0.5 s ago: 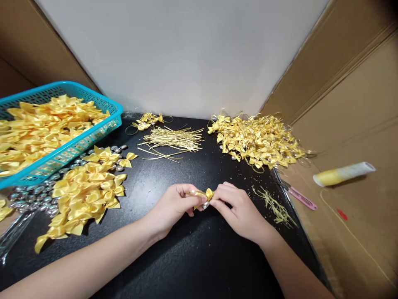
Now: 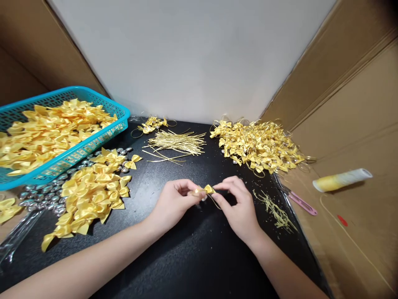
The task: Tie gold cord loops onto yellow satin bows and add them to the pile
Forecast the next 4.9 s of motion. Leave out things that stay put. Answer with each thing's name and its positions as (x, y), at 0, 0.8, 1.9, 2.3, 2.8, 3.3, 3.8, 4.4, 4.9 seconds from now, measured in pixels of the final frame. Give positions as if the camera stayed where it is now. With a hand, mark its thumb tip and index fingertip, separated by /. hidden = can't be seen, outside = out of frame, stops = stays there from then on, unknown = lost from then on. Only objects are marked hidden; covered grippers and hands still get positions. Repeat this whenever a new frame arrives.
yellow satin bow with bell and gold loop: (206, 191) (207, 193) (198, 178) (197, 177) (198, 179) (197, 178) (202, 189) (205, 189) (208, 188)
thin gold thread with needle: (215, 202) hidden (248, 183) (245, 185) (254, 180) (244, 184) (236, 204) (221, 193) (214, 198)
left hand: (208, 195)/(201, 198) (207, 197)/(208, 200) (200, 179)/(197, 184) (198, 178)/(195, 183) (197, 182)/(194, 185) (199, 182)/(194, 183) (206, 191)/(201, 195) (203, 190)/(202, 191) (208, 197)/(206, 191)
right hand: (216, 194)/(215, 197) (215, 196)/(210, 200) (324, 195)/(330, 188) (328, 195)/(337, 193) (344, 190)/(358, 185) (310, 192)/(320, 189) (299, 187)/(295, 188) (237, 194)/(232, 184) (215, 198)/(212, 204)

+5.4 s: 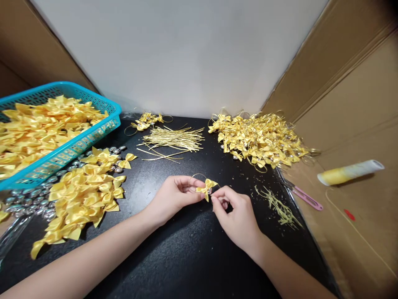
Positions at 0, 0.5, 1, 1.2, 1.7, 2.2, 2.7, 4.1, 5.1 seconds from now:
left hand: (209, 197)/(204, 190) (208, 196)/(203, 190) (210, 198)/(204, 191) (210, 198)/(206, 191) (209, 197)/(205, 190) (205, 195)/(206, 196) (204, 190)/(205, 196) (204, 193)/(204, 198) (202, 194)/(203, 198)

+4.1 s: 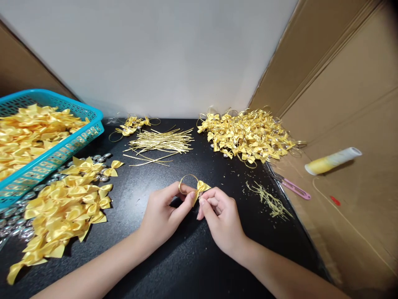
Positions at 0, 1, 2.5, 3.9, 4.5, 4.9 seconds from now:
left hand: (194, 195)/(195, 200) (192, 195)/(194, 200) (194, 200)/(197, 200) (181, 194)/(196, 199) (195, 201)/(197, 201) (194, 198)/(193, 200)

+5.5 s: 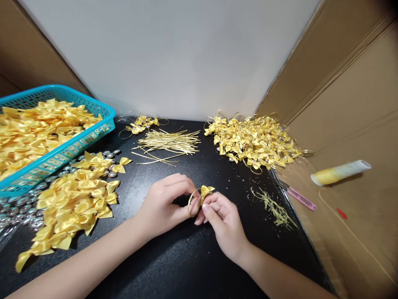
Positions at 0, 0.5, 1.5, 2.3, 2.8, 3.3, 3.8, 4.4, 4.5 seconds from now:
yellow satin bow with bell and gold loop: (205, 193) (205, 193) (209, 191) (204, 189) (205, 195) (200, 185) (200, 187) (200, 189) (200, 190)
thin gold thread with needle: hidden hidden hidden (205, 206) (207, 209) (211, 192) (237, 187) (242, 187) (247, 183)
left hand: (200, 200)/(197, 204) (202, 203)/(198, 206) (208, 196)/(207, 204) (204, 192)/(198, 201) (202, 199)/(203, 203) (198, 188)/(192, 196) (197, 191)/(192, 197) stops
right hand: (202, 204)/(203, 211) (203, 205)/(203, 210) (207, 198)/(204, 202) (211, 198)/(210, 201) (209, 195)/(205, 199) (234, 191)/(231, 196) (296, 188)/(308, 181) (318, 172)/(314, 168) (328, 162)/(321, 160)

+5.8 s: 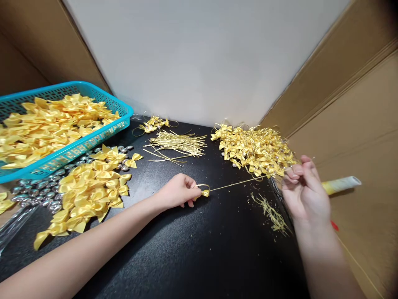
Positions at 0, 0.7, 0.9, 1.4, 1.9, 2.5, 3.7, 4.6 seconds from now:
yellow satin bow with bell and gold loop: (205, 193) (207, 194) (202, 191) (197, 189) (195, 188) (194, 183) (192, 182) (197, 181)
thin gold thread with needle: (249, 180) (235, 183) (222, 170) (199, 162) (200, 168) (193, 161) (200, 168) (211, 167)
left hand: (201, 194)/(195, 199) (208, 186)/(204, 178) (216, 192)/(222, 190) (193, 154)/(200, 158) (198, 165)/(196, 176) (193, 168)/(195, 175) (197, 173)/(202, 180) (189, 176)/(196, 177)
right hand: (304, 161)/(303, 161) (280, 165)/(272, 166) (256, 142)/(243, 144) (202, 167)/(200, 170) (204, 156)/(203, 157) (195, 165)/(190, 161) (204, 170)/(204, 176) (228, 164)/(228, 168)

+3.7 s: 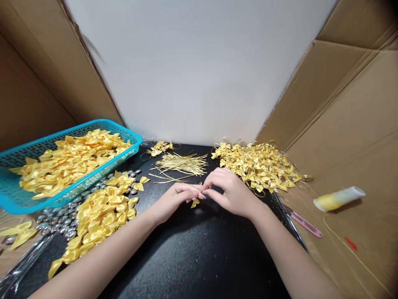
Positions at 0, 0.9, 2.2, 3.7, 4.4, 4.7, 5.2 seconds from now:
yellow satin bow with bell and gold loop: (195, 202) (201, 200) (202, 204) (207, 208) (207, 210) (207, 210) (209, 216)
thin gold thread with needle: (201, 188) (213, 185) (216, 190) (232, 212) (218, 213) (230, 216) hidden
left hand: (200, 193)/(204, 199) (192, 196)/(199, 196) (196, 199)/(196, 201) (199, 205)/(200, 209) (203, 208)/(202, 212) (201, 210)/(201, 215) (199, 211)/(196, 218)
right hand: (205, 189)/(206, 195) (228, 182)/(228, 185) (233, 185)/(232, 189) (260, 216)/(261, 225) (210, 209)/(210, 211) (211, 213)/(209, 218) (212, 214)/(209, 213)

